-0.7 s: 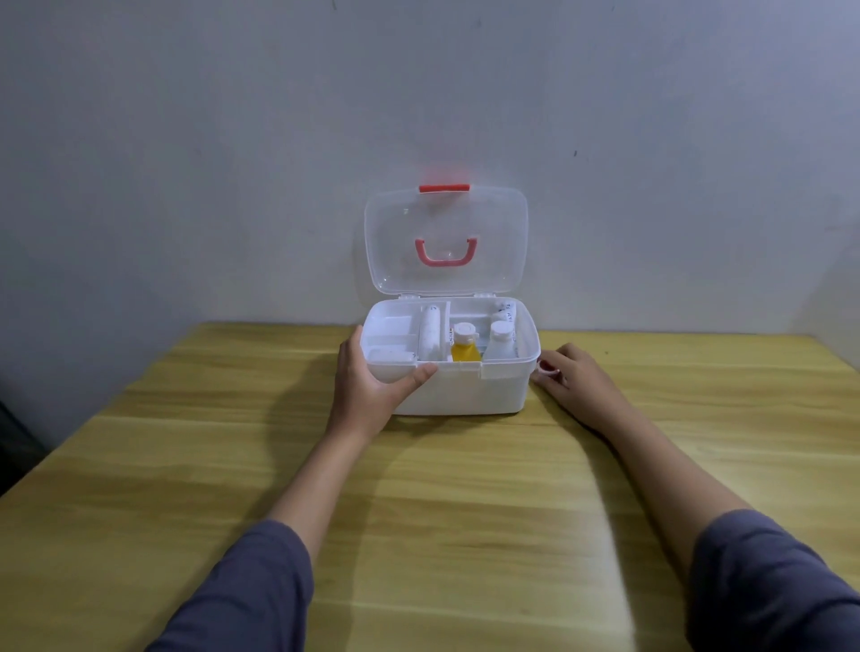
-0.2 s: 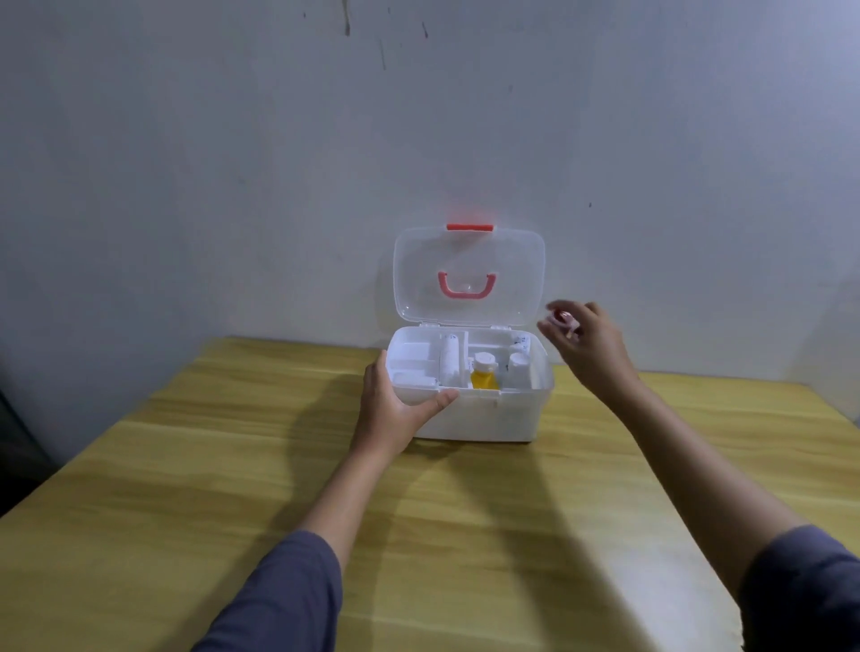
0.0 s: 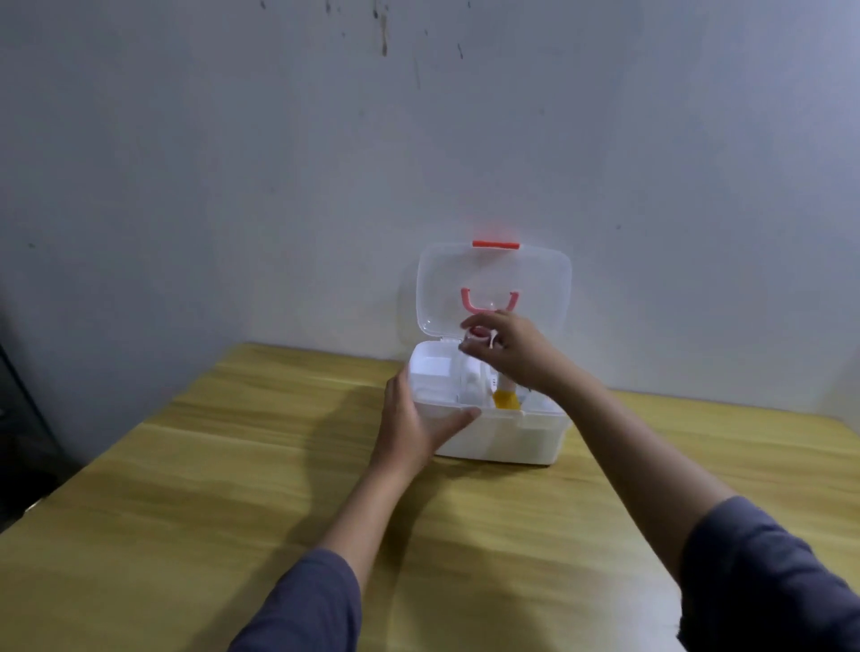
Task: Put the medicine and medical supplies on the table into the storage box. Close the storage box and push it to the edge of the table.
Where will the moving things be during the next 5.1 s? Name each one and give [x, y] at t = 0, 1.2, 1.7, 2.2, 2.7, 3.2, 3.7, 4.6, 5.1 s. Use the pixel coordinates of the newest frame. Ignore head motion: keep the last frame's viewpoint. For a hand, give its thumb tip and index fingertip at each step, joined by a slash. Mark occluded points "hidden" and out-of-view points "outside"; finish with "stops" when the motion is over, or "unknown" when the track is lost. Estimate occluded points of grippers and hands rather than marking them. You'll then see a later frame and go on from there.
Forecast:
red and white medical tape roll: [486, 337] [447, 365] stops
left hand: [475, 411]/[418, 361] [474, 410]/[412, 358] [473, 409]/[410, 358] [473, 411]/[414, 361] [474, 412]/[417, 358] [474, 412]/[420, 359] [478, 410]/[430, 367] [473, 420]/[432, 359] [451, 395]/[413, 362]
right hand: [460, 346]/[460, 327] [450, 366]/[459, 361] [449, 367]/[461, 361] [441, 368]/[452, 367] [528, 265]/[527, 259] [552, 249]/[553, 251] [551, 383]/[563, 359] [513, 399]/[527, 363] [507, 423]/[526, 364]

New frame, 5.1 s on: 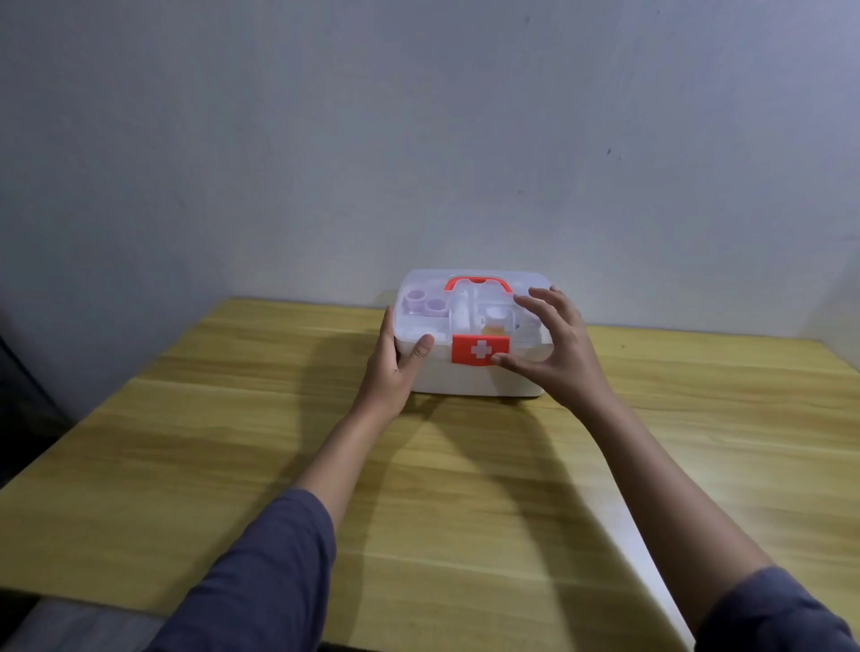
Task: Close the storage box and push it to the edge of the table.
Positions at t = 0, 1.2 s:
white first-aid storage box with clear lid: [474, 336] [576, 316]
left hand: [437, 332]/[399, 303] [537, 311]/[498, 284]
right hand: [494, 357]/[512, 299] [600, 335]/[646, 286]

